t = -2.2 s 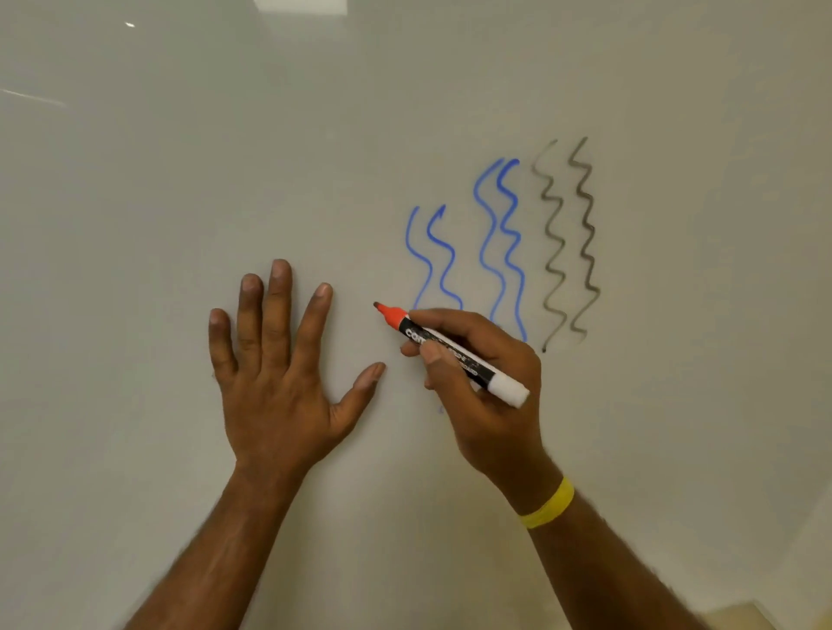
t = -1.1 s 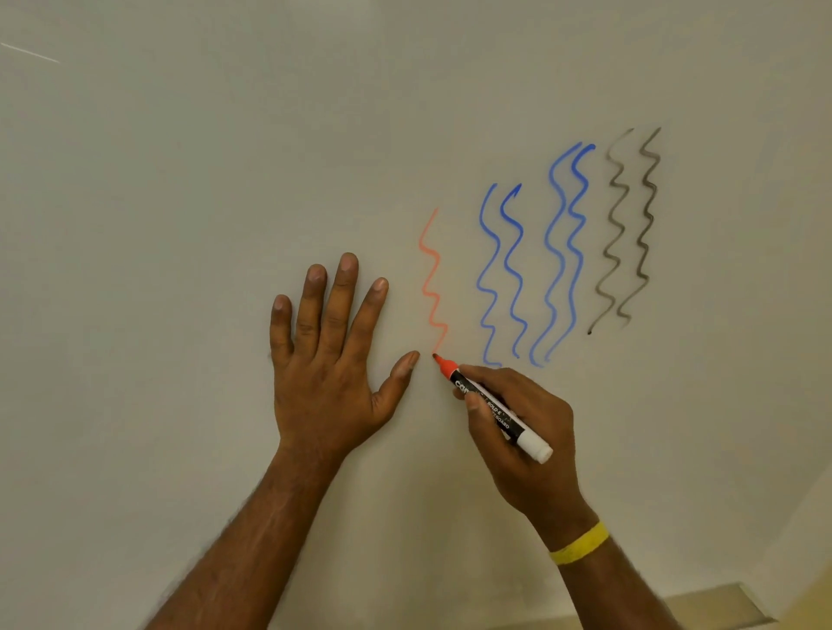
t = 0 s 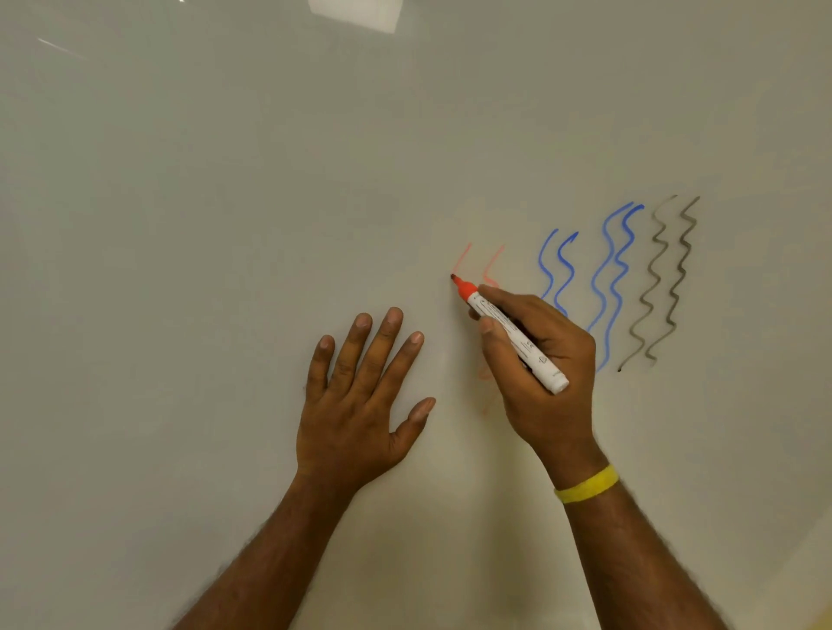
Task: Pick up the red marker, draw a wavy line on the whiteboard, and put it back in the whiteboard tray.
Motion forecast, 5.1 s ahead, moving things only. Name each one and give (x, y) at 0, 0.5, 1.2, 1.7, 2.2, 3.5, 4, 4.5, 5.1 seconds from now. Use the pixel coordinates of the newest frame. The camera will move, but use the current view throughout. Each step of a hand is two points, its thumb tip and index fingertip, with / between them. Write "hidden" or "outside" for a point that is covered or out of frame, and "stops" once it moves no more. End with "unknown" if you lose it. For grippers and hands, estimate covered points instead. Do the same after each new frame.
red marker: (511, 334) (502, 410) (527, 491) (556, 555) outside outside outside outside outside
left hand: (424, 390)/(409, 326) (421, 394)/(403, 329) (416, 395)/(398, 334) (425, 502)/(402, 444) outside outside outside outside outside
right hand: (492, 319)/(486, 289) (485, 395)/(479, 365) (512, 474)/(503, 449) (546, 544)/(539, 528) outside/(550, 627) outside outside outside outside

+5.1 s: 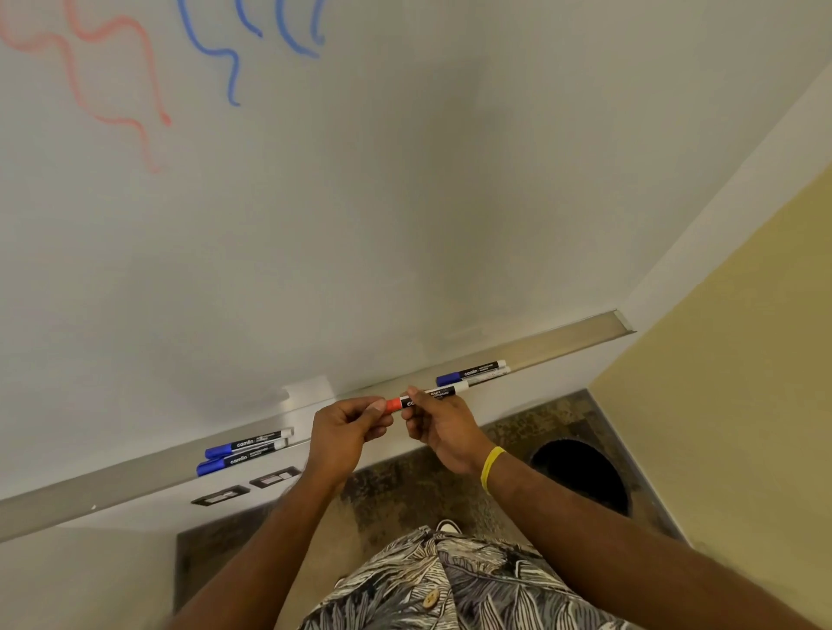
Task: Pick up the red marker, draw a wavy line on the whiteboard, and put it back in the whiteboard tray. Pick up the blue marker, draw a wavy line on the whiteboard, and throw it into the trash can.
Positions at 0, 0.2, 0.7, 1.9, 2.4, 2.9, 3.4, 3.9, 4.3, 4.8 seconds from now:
red marker: (426, 396) (418, 410) (389, 398) (404, 393) stops
red marker cap: (391, 405) (388, 418) (365, 404) (376, 404) stops
blue marker: (250, 442) (250, 442) (250, 442) (250, 442) (250, 442) (250, 442) (243, 441) (236, 441) (317, 454) (396, 446)
blue marker cap: (218, 451) (218, 451) (218, 451) (218, 451) (218, 451) (218, 451) (217, 451) (208, 448) (291, 455) (325, 455)
left hand: (379, 407)/(384, 400) (380, 422)/(384, 412) (359, 404)/(364, 399) (325, 446)/(315, 419) (240, 494)/(209, 457) (201, 499)/(165, 464) (186, 506)/(153, 471) (195, 462)/(184, 445) (275, 452)/(286, 453) (314, 449)/(323, 451)
right hand: (409, 393)/(399, 403) (412, 406)/(406, 416) (437, 419)/(436, 419) (394, 434)/(392, 420) (323, 472)/(301, 429) (253, 453)/(250, 428) (252, 439)/(251, 433) (240, 445)/(238, 435) (302, 463)/(297, 446) (372, 443)/(384, 446)

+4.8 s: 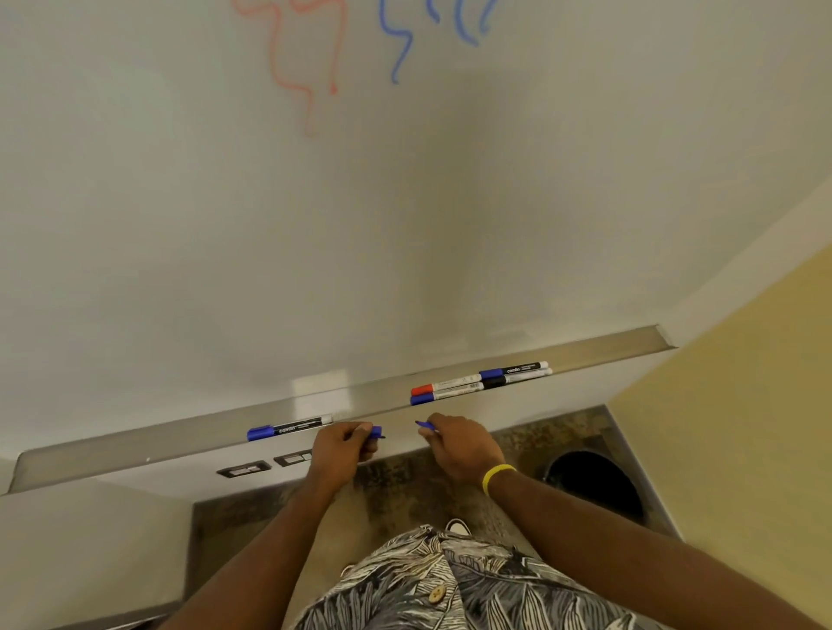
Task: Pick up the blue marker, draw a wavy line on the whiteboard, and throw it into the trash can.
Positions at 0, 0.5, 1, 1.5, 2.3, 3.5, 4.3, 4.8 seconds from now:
blue marker: (445, 431) (462, 423) (471, 417) (437, 392) (246, 186) (181, 43) outside (240, 55)
blue marker cap: (374, 433) (371, 403) (383, 403) stops
left hand: (365, 426)/(372, 429) (374, 406)/(373, 398) (381, 404)/(383, 398) (376, 384)/(366, 366) (125, 104)/(64, 18) outside (94, 6)/outside (128, 70)/outside
right hand: (423, 425)/(431, 430) (451, 418)/(446, 407) (457, 415)/(455, 399) (421, 388)/(415, 376) (261, 188)/(234, 124) outside outside outside

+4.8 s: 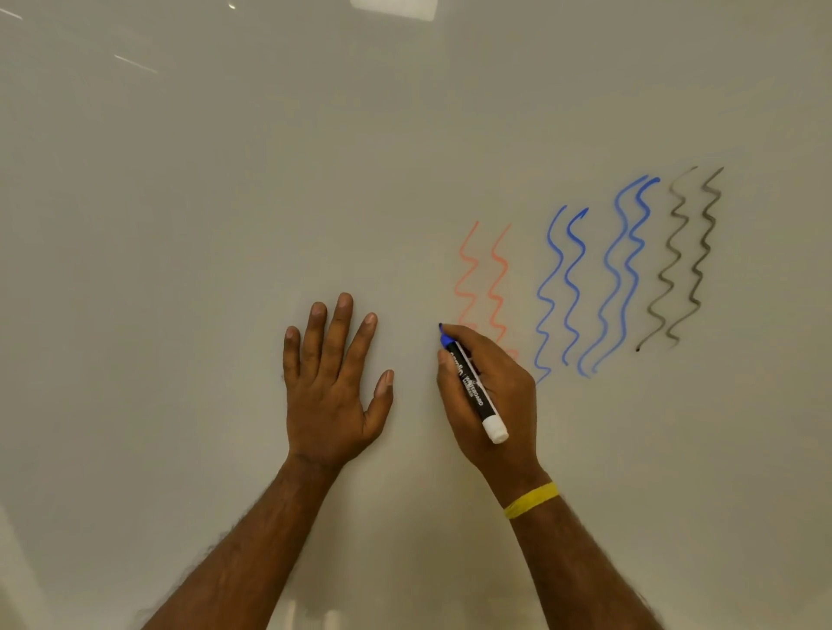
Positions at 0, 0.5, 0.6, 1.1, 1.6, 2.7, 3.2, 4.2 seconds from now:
blue marker: (472, 384) (479, 465) (489, 469) (550, 603) outside outside outside outside
blue marker cap: outside outside outside outside outside hidden outside (564, 623)
left hand: (387, 367)/(363, 309) (405, 423)/(379, 361) (413, 443)/(390, 380) (454, 596)/(441, 523) outside outside outside (556, 629)/(562, 606)
right hand: (444, 358)/(444, 330) (455, 439)/(452, 411) (463, 445)/(460, 420) (515, 582)/(507, 568) outside outside outside (591, 622)/(580, 628)

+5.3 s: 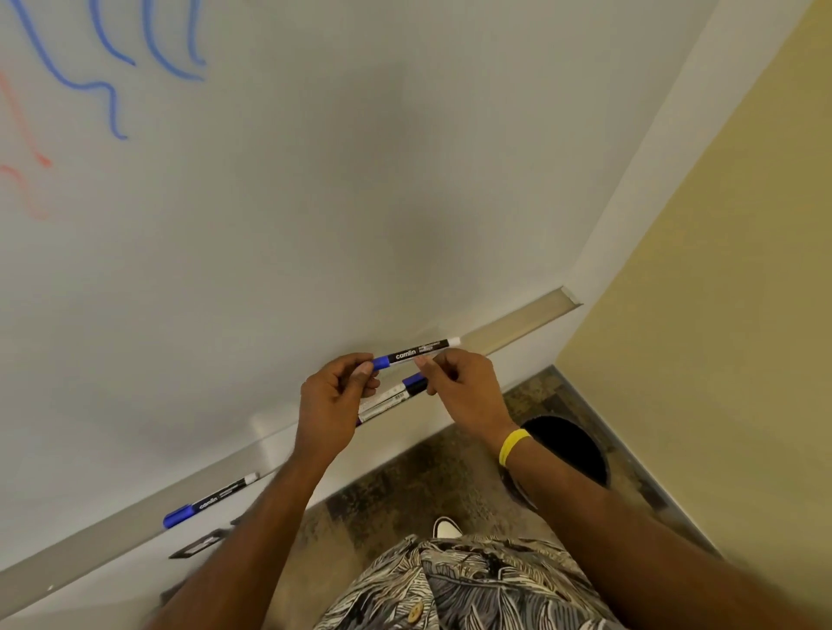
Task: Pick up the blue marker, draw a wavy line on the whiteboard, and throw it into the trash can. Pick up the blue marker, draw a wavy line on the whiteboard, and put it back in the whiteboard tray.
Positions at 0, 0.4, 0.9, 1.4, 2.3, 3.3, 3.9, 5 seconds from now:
blue marker: (412, 352) (463, 410) (565, 457) (591, 459) hidden hidden hidden hidden
blue marker cap: (378, 364) (441, 398) (551, 436) (585, 447) hidden hidden hidden hidden
blue marker: (211, 500) (211, 500) (211, 500) (211, 500) (211, 500) (211, 500) (210, 499) (294, 463)
blue marker cap: (179, 516) (179, 516) (179, 516) (179, 516) (179, 516) (179, 516) (173, 517) (255, 477)
left hand: (363, 368)/(374, 358) (432, 400)/(440, 386) (508, 423)/(506, 395) (546, 423)/(529, 388) (436, 449)/(408, 403) (207, 566)/(175, 518) (182, 544)/(156, 506) (258, 473)/(264, 479)
right hand: (421, 357)/(427, 380) (450, 409)/(449, 402) (564, 449)/(568, 454) (631, 434)/(639, 414) (468, 434)/(474, 384) (271, 513)/(257, 465) (212, 508)/(209, 483) (272, 473)/(276, 463)

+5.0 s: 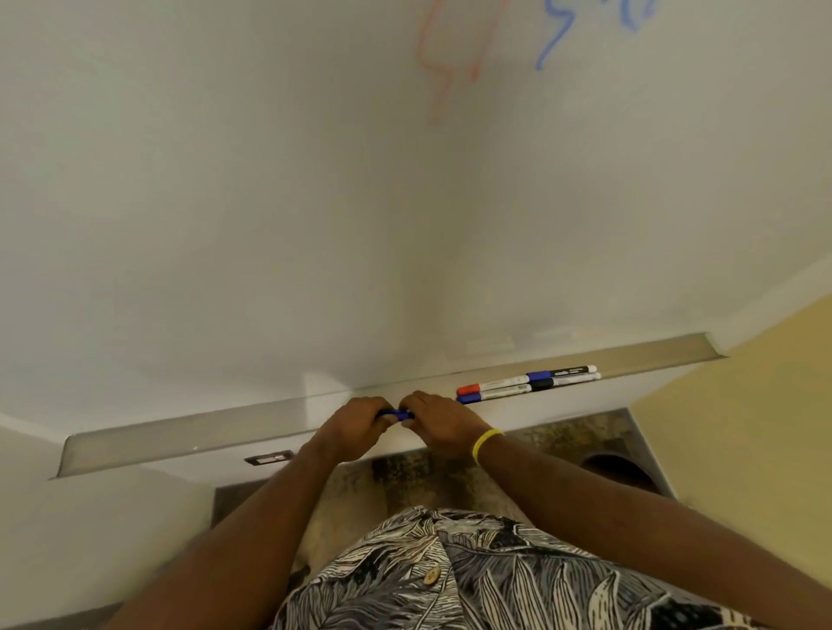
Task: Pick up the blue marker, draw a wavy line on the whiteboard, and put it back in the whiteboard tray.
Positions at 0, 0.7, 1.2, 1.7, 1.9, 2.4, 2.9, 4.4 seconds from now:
blue marker: (420, 416) (458, 425) (495, 419) (504, 417) (507, 417) (503, 386) (478, 301) outside
blue marker cap: (394, 416) (434, 420) (413, 392) (431, 401) (436, 404) (448, 407) (448, 407) hidden
left hand: (392, 414)/(391, 421) (427, 417)/(429, 427) (406, 397)/(409, 399) (419, 400)/(422, 402) (419, 402)/(423, 404) (417, 372)/(417, 347) (336, 166)/(276, 73) outside
right hand: (406, 418)/(405, 410) (437, 423)/(449, 421) (473, 412)/(485, 424) (493, 411)/(488, 402) (496, 411)/(494, 405) (485, 374)/(480, 380) (465, 281)/(439, 280) outside

